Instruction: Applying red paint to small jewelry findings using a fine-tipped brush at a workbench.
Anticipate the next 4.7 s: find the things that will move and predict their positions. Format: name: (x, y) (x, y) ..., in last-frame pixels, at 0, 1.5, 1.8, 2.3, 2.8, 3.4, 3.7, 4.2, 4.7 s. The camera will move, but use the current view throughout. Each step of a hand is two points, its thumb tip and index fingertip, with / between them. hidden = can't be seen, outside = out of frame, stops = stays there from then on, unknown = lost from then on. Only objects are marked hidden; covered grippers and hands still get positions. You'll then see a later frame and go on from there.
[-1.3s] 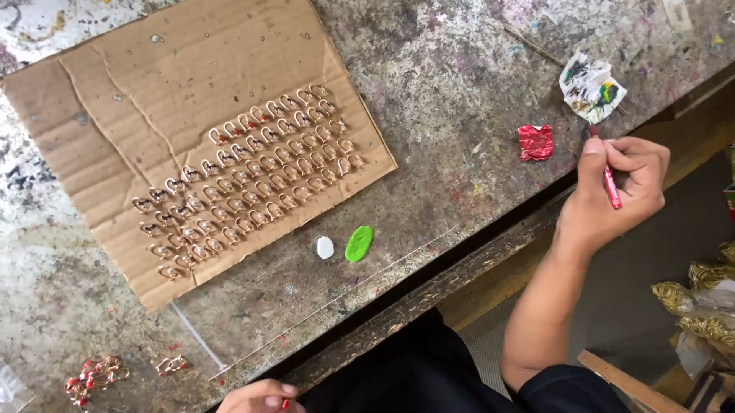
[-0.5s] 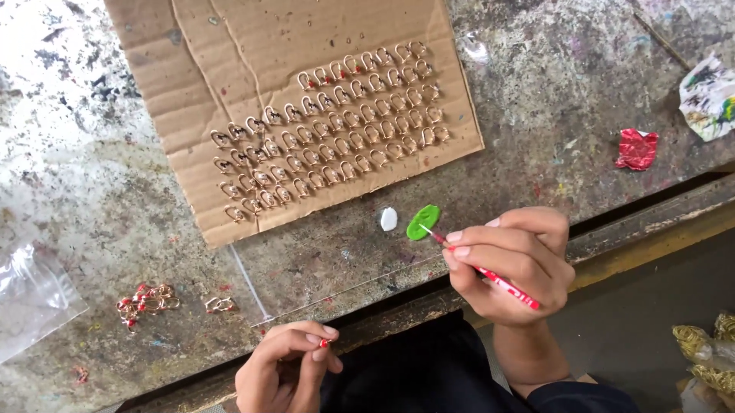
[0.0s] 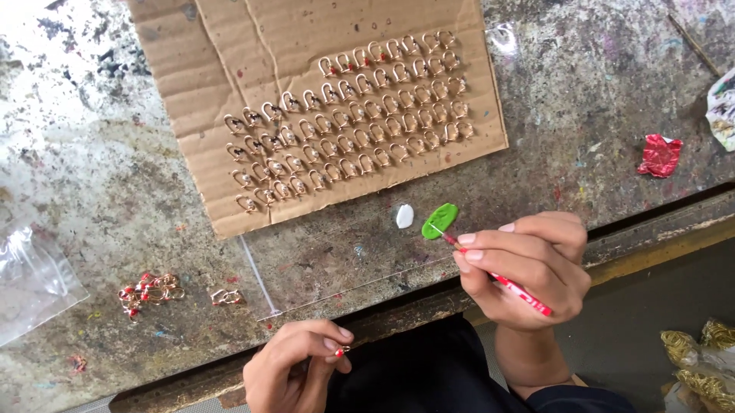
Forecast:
red fine-tipped paint tool: (497, 276) (402, 362) stops
gold earring with red charm: (341, 351) (326, 348) (326, 349) (326, 354) stops
left hand: (332, 342)/(334, 351) (313, 344)/(315, 346) (314, 343)/(316, 348) (317, 344)/(316, 348) stops
right hand: (464, 258)/(470, 254) (356, 364)/(367, 356) (356, 365)/(368, 358) (363, 368)/(369, 358) stops

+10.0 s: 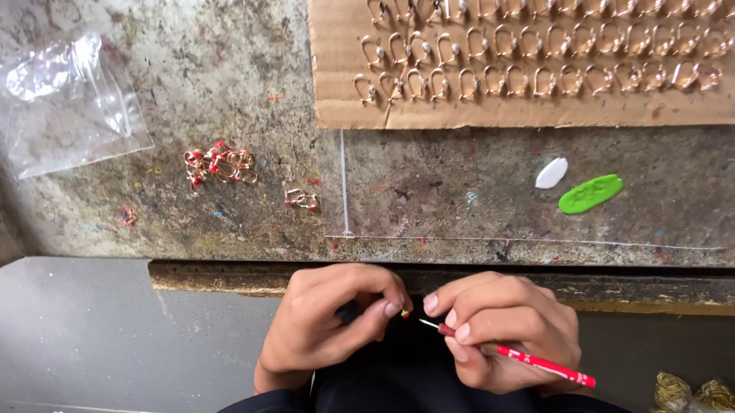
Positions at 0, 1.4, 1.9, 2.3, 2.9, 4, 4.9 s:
red fine-tipped paint tool: (512, 353) (490, 345) stops
right hand: (457, 336)/(461, 332) (435, 321)/(443, 321) stops

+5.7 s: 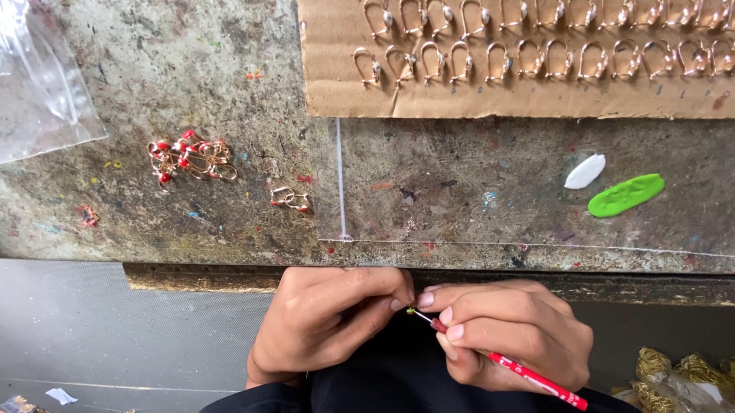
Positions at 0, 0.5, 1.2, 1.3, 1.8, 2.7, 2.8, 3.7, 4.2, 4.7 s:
red fine-tipped paint tool: (505, 363) (507, 361) (520, 368) (531, 370) (540, 371) outside outside outside outside outside
gold earring with red charm: (410, 311) (411, 310) (412, 310) (412, 310) (411, 324) (408, 359) (393, 348) (386, 310) (395, 318) (398, 318)
left hand: (395, 297)/(403, 296) (395, 297)/(404, 295) (395, 298)/(406, 296) (396, 298)/(407, 297) (394, 309)/(406, 311) (412, 352)/(402, 340) (395, 344)/(381, 338) (381, 297)/(372, 305) (390, 309)/(384, 309) (388, 306)/(385, 305)
right hand: (445, 335)/(453, 332) (447, 333)/(455, 330) (469, 350)/(475, 338) (476, 352)/(487, 344) (498, 354)/(509, 346) outside outside outside (722, 259)/outside (688, 222)/(702, 230)

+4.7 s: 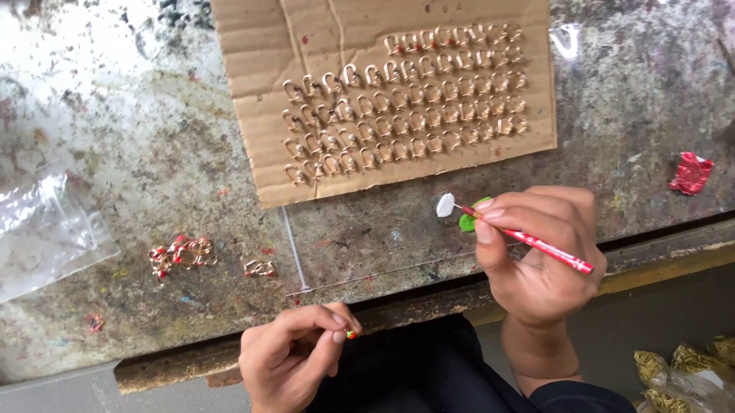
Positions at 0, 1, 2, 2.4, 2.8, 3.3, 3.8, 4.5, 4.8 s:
red fine-tipped paint tool: (526, 239) (428, 336) (424, 335) (426, 335) (520, 305) (527, 245) (501, 335) (423, 345) (422, 345)
gold earring with red charm: (351, 334) (350, 335) (349, 335) (349, 335) (351, 330) (358, 328) (354, 316) stops
left hand: (342, 326)/(340, 326) (338, 330)/(339, 320) (335, 327)/(338, 321) (334, 327)/(337, 322) (335, 328)/(339, 324) (358, 326)/(343, 335) (360, 317)/(335, 329) stops
right hand: (486, 218)/(497, 220) (384, 338)/(395, 330) (379, 338)/(391, 335) (385, 342)/(396, 334) (471, 281)/(486, 284) (474, 217)/(485, 218) (455, 332)/(461, 317) (377, 332)/(391, 330) (378, 332)/(391, 328)

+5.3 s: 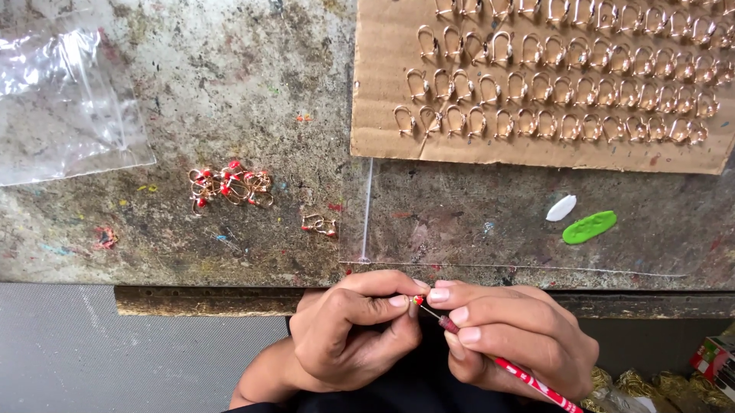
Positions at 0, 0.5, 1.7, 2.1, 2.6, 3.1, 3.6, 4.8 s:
red fine-tipped paint tool: (503, 364) (502, 362) (504, 357) (496, 355) (495, 355) (492, 355) (495, 356) (502, 383)
gold earring with red charm: (417, 299) (416, 299) (417, 297) (417, 295) (417, 296) (417, 296) (417, 296) (438, 368)
left hand: (420, 303)/(395, 307) (420, 308)/(394, 308) (415, 313)/(398, 298) (416, 308)/(395, 298) (417, 307)/(395, 298) (416, 306)/(394, 299) (417, 304)/(396, 300) (408, 357)/(425, 349)
right hand: (443, 334)/(466, 335) (443, 333)/(467, 332) (449, 334)/(469, 325) (444, 328)/(461, 324) (443, 328)/(464, 324) (442, 327)/(462, 325) (451, 336)/(472, 328) (443, 356)/(466, 355)

